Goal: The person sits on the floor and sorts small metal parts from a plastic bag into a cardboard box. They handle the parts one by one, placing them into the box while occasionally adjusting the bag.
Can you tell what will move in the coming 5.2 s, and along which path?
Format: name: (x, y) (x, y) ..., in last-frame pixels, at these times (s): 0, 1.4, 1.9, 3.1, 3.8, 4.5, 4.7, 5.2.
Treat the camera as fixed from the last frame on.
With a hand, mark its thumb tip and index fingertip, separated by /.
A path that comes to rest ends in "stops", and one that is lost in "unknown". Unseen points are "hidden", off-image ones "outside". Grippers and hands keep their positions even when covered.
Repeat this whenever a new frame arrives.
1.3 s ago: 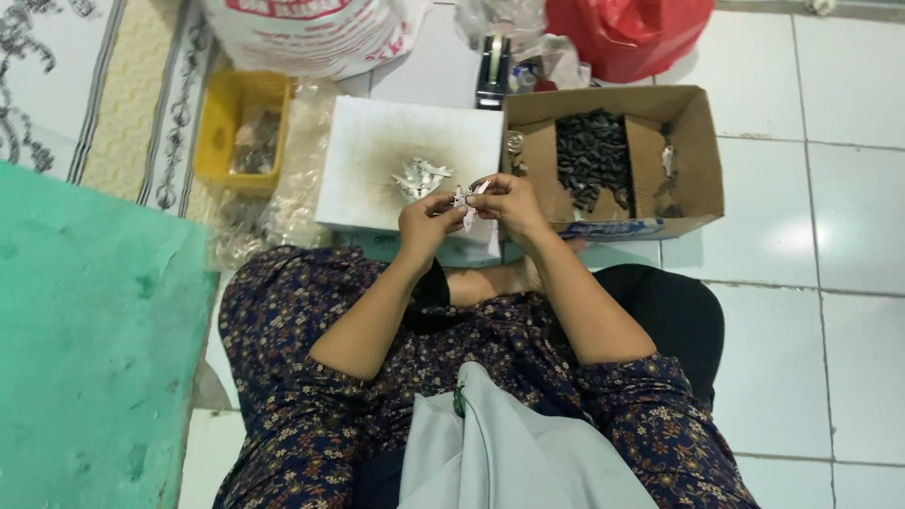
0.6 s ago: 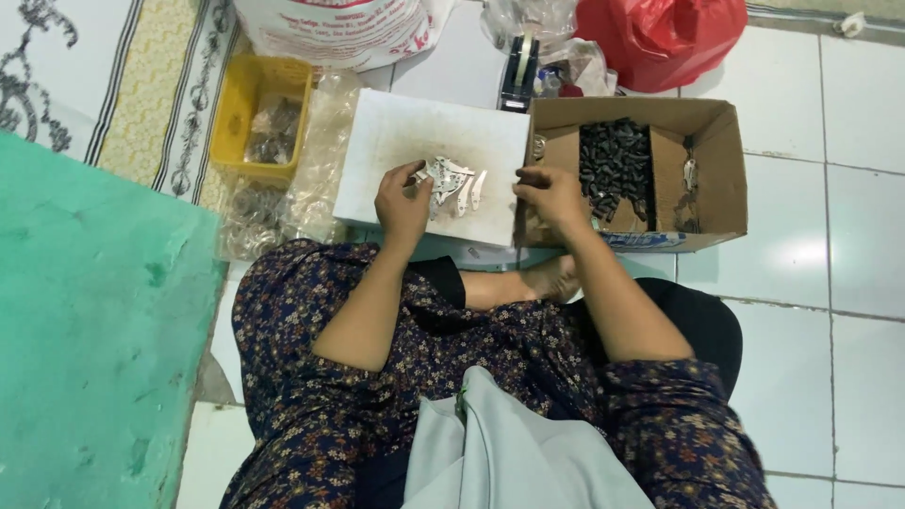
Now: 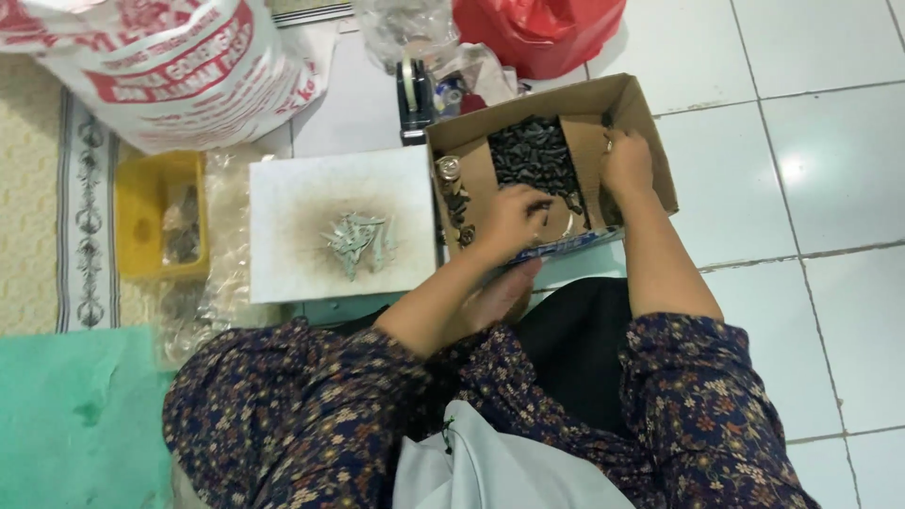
small bunch of flat silver metal parts: hidden hidden hidden (610, 172) (386, 249) (350, 237) hidden hidden
left hand: (546, 210)/(550, 197) (591, 201)/(593, 191) (593, 205)/(592, 191) (612, 169)/(603, 161) (385, 263)/(376, 255) (339, 247)/(333, 236) (409, 227)/(404, 213) (582, 177)/(582, 178)
right hand: (610, 153)/(610, 136) (603, 189)/(604, 197) (617, 191)/(616, 196) (619, 158)/(627, 151) (390, 246)/(395, 234) (444, 225)/(443, 204) (534, 197)/(534, 177) (613, 201)/(613, 197)

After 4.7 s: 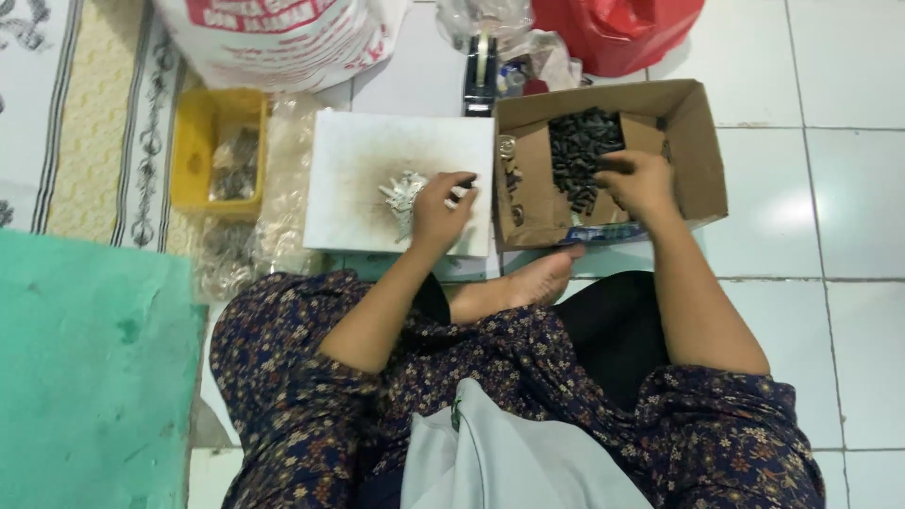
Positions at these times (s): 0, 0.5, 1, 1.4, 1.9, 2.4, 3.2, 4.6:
small bunch of flat silver metal parts: hidden hidden hidden hidden hidden hidden (644, 157) (395, 191)
left hand: (476, 192)/(475, 177) (639, 173)/(638, 174) (642, 186)/(665, 172) (641, 194)/(659, 186) (645, 190)/(645, 193) (651, 176)/(654, 182) (631, 168)/(624, 155) (369, 188)/(372, 178)
right hand: (598, 182)/(601, 162) (656, 204)/(655, 201) (645, 194)/(662, 187) (651, 196)/(651, 195) (663, 198)/(660, 202) (676, 188)/(673, 191) (647, 162)/(658, 155) (407, 181)/(408, 165)

